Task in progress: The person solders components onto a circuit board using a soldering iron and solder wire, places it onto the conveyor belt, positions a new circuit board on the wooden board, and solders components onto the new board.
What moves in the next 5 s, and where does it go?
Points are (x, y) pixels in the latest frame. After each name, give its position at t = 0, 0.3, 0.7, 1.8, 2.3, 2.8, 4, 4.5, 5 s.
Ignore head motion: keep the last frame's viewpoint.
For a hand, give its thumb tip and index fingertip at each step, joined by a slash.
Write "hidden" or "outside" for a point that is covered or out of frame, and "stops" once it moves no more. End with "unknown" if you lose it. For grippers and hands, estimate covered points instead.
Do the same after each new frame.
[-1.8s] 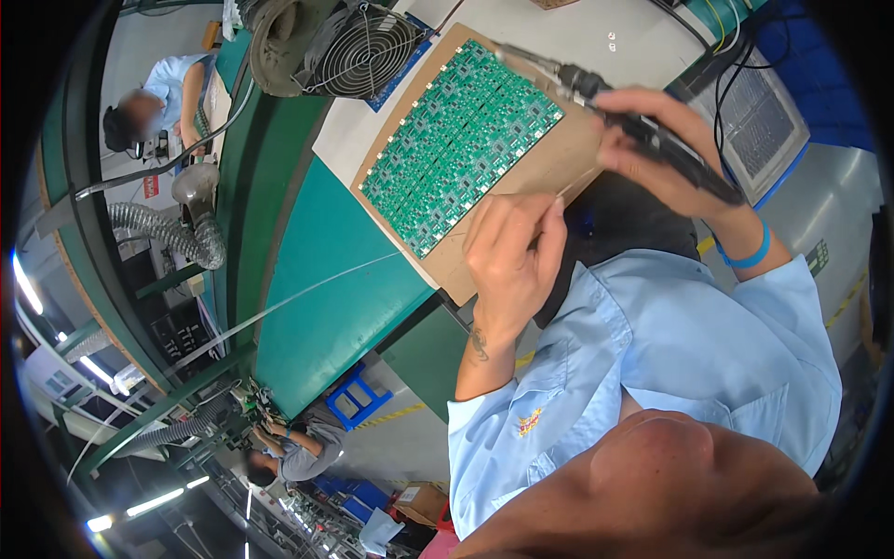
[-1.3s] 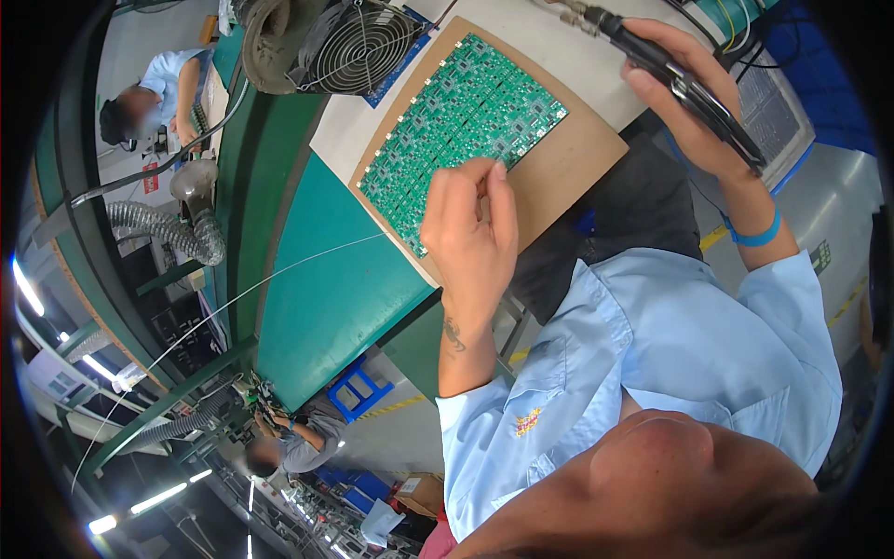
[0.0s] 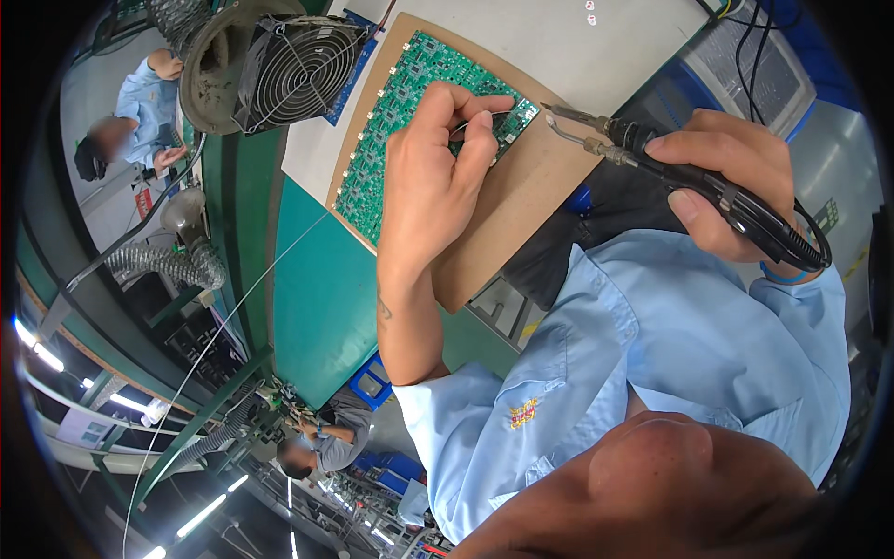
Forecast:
black soldering iron: (691, 176) (683, 176) (680, 174) (663, 175) (692, 127) (704, 178) (681, 173) stops
thin silver solder wire: (251, 289) (249, 287) (247, 277) (350, 351) (285, 300) (231, 157) (272, 294) (249, 191) (277, 294)
left hand: (484, 123)/(476, 125) (483, 119)/(481, 127) (483, 118)/(481, 124) (604, 232)/(599, 225) (502, 202)/(501, 195) (479, 123)/(476, 121) (491, 123)/(478, 126) (491, 123)/(479, 126) (493, 123)/(490, 122)
right hand: (676, 201)/(655, 150) (670, 198)/(647, 150) (666, 193)/(642, 144) (639, 218)/(621, 157) (682, 168)/(672, 105) (686, 204)/(672, 154) (664, 196)/(642, 151) stops

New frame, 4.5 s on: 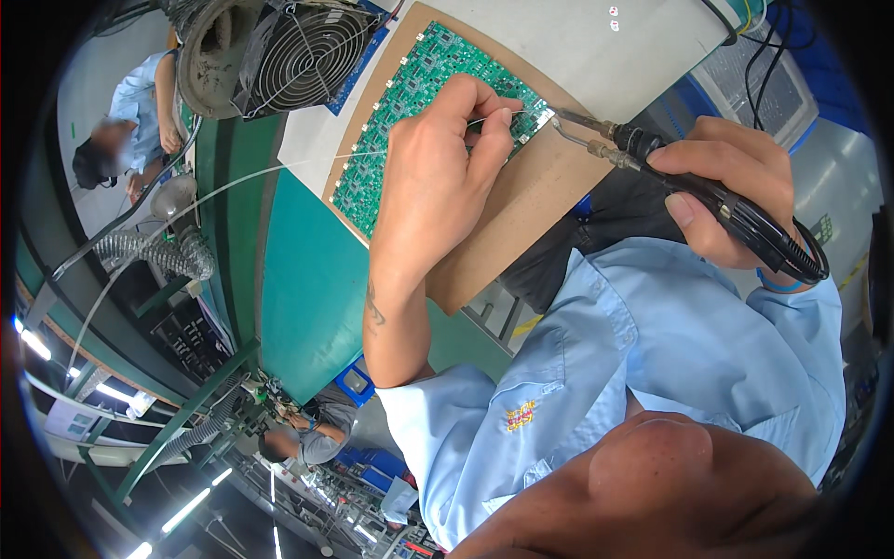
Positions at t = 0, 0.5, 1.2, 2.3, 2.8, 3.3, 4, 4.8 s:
black soldering iron: (694, 184) (695, 188) (697, 192) (677, 213) (666, 206) (674, 209) (686, 213) (655, 233)
thin silver solder wire: (244, 179) (270, 290) (248, 195) (258, 287) (250, 234) (261, 279) (247, 231) (257, 247)
left hand: (504, 121)/(492, 123) (506, 122)/(501, 120) (509, 122)/(501, 124) (492, 145)/(490, 140) (493, 146)/(490, 140) (501, 142)/(497, 132) (490, 148)/(485, 144) (483, 174)/(479, 168)
right hand: (675, 203)/(657, 161) (672, 207)/(655, 163) (676, 212)/(659, 166) (655, 239)/(639, 190) (646, 232)/(632, 180) unknown

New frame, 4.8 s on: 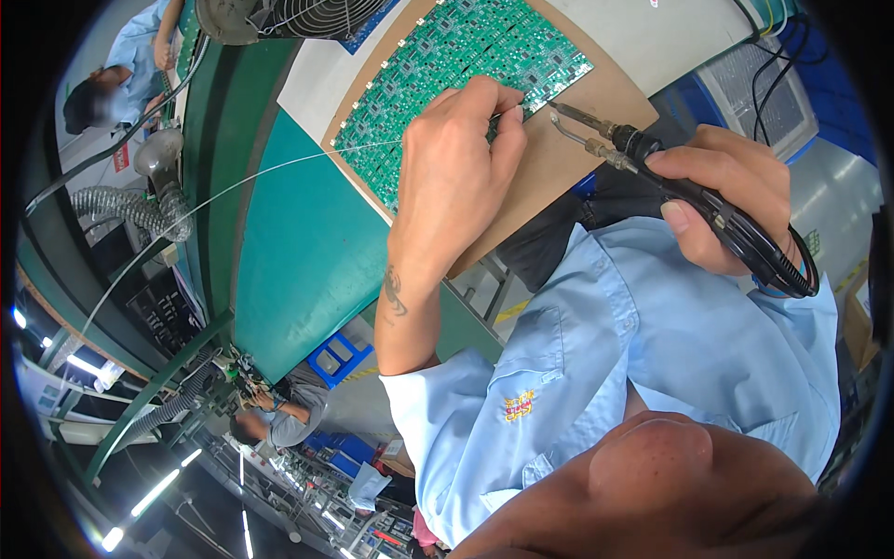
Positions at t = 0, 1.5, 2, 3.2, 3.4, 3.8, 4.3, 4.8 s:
black soldering iron: (689, 189) (678, 188) (695, 191) (659, 194) (656, 193) (653, 195) (655, 199) (672, 195)
thin silver solder wire: (249, 177) (272, 252) (243, 155) (258, 190) (253, 177) (244, 155) (262, 235) (239, 167)
left hand: (509, 121)/(505, 116) (518, 119)/(515, 119) (509, 111)/(504, 109) (496, 132)/(489, 130) unknown
right hand: (666, 212)/(656, 162) (662, 212)/(649, 160) (674, 216)/(664, 167) (640, 215)/(625, 168) (637, 212)/(620, 171) (634, 215)/(617, 165) (637, 221)/(622, 169) (649, 215)/(636, 170)

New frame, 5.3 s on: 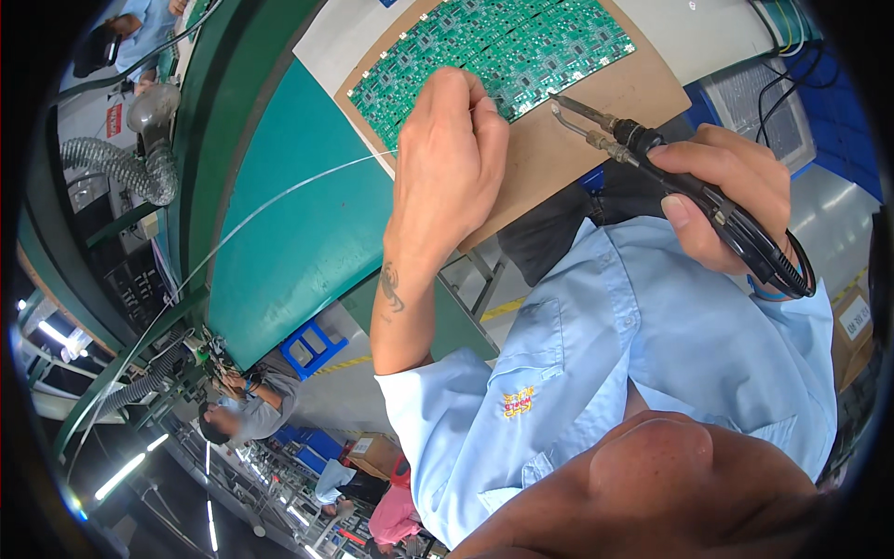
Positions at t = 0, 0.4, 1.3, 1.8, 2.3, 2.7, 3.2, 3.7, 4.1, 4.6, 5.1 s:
black soldering iron: (690, 184) (670, 190) (667, 185) (671, 190) (677, 197) (656, 206) (645, 201) (641, 199) (638, 198) (646, 206) (640, 211)
thin silver solder wire: (258, 210) (247, 99) (251, 96) (258, 135) (239, 159) (243, 163) (247, 154) (246, 136) (252, 159) (245, 125) (233, 170)
left hand: (492, 113)/(480, 113) (504, 116)/(500, 111) (512, 113)/(512, 105) (506, 114)/(506, 110) (475, 119)/(468, 116) (472, 127)/(469, 122) (486, 132)/(486, 127) (488, 133)/(491, 121) (489, 132)/(493, 120) (486, 130)/(489, 121) (456, 134)/(455, 130)
right hand: (664, 204)/(656, 157) (646, 205)/(637, 164) (642, 200)/(630, 160) (647, 207)/(639, 164) (651, 214)/(642, 169) (631, 219)/(621, 180) (621, 215)/(609, 176) unknown

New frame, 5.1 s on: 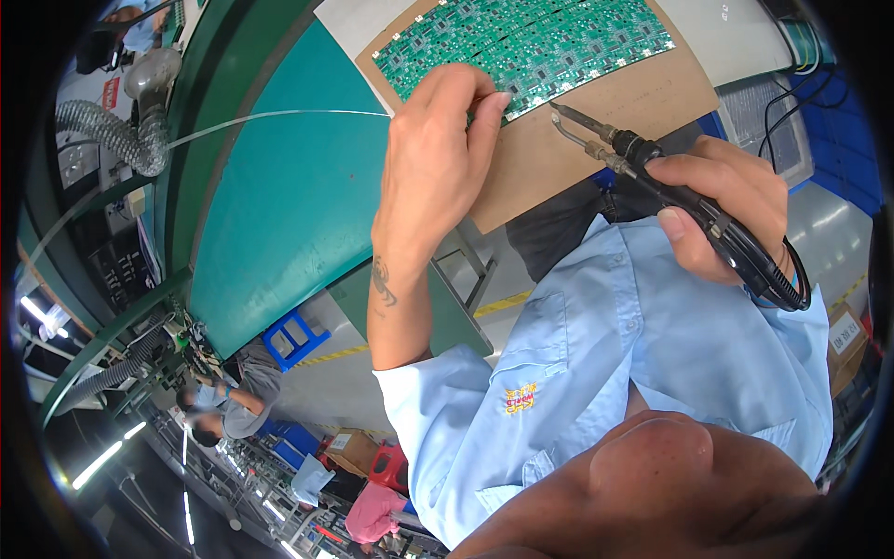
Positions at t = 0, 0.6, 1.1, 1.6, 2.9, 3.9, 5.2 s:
black soldering iron: (684, 197) (660, 196) (649, 190) (650, 189) (760, 19) (690, 93) (687, 189)
thin silver solder wire: (237, 120) (241, 110) (245, 114) (246, 108) (231, 200) (235, 245) (228, 91)
green circuit board panel: (520, 43) (520, 43) (520, 43) (520, 43) (520, 43) (519, 42) (556, 29)
brown wooden board: (534, 75) (534, 75) (534, 75) (534, 75) (534, 75) (535, 75) (568, 61)
left hand: (490, 106)/(489, 102) (488, 128)/(494, 114) (491, 125)/(498, 108) (494, 121)/(502, 106) (456, 131)/(455, 126) (406, 146)/(401, 148) (499, 109)/(497, 107)
right hand: (658, 212)/(655, 168) (636, 210)/(626, 168) (626, 204)/(614, 165) (628, 205)/(616, 166) outside (659, 141)/(671, 94) (669, 210)/(660, 158)

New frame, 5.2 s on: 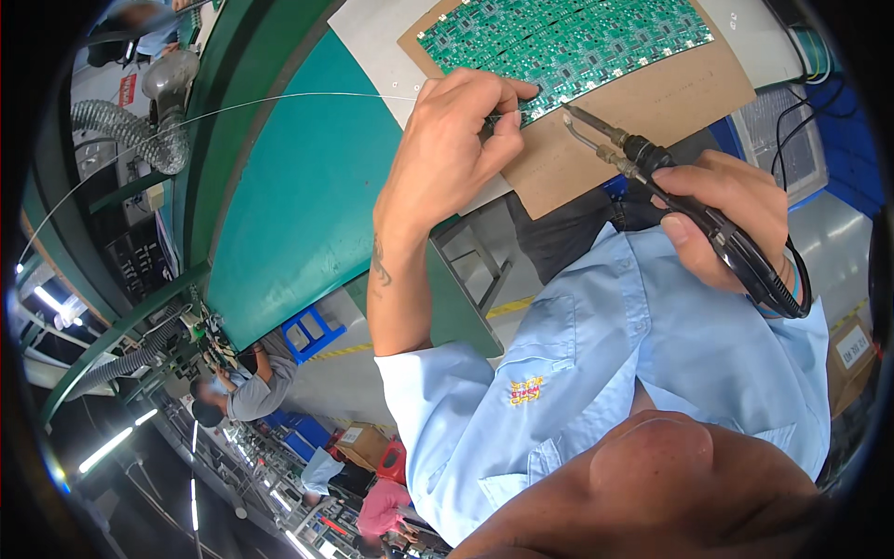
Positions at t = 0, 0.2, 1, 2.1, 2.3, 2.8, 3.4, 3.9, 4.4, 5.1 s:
black soldering iron: (687, 204) (676, 203) (660, 200) (661, 208) (681, 210) (672, 190) (647, 216) (634, 213) (632, 214) (637, 222)
thin silver solder wire: (244, 103) (256, 129) (258, 116) (262, 124) (266, 145) (261, 189) (260, 169) (258, 155) stops
left hand: (507, 120)/(504, 118) (509, 120)/(509, 118) (513, 122)/(511, 120) (520, 122)/(515, 124) (519, 122)/(514, 123) (486, 125)/(487, 117) (494, 133)/(492, 127) (497, 132)/(492, 134) stops
right hand: (669, 224)/(661, 173) (660, 224)/(651, 175) (637, 213)/(631, 173) (642, 222)/(636, 179) (655, 229)/(653, 176) (653, 218)/(647, 167) (627, 231)/(617, 190) (617, 225)/(605, 188) (615, 227)/(603, 190) (621, 233)/(611, 192)

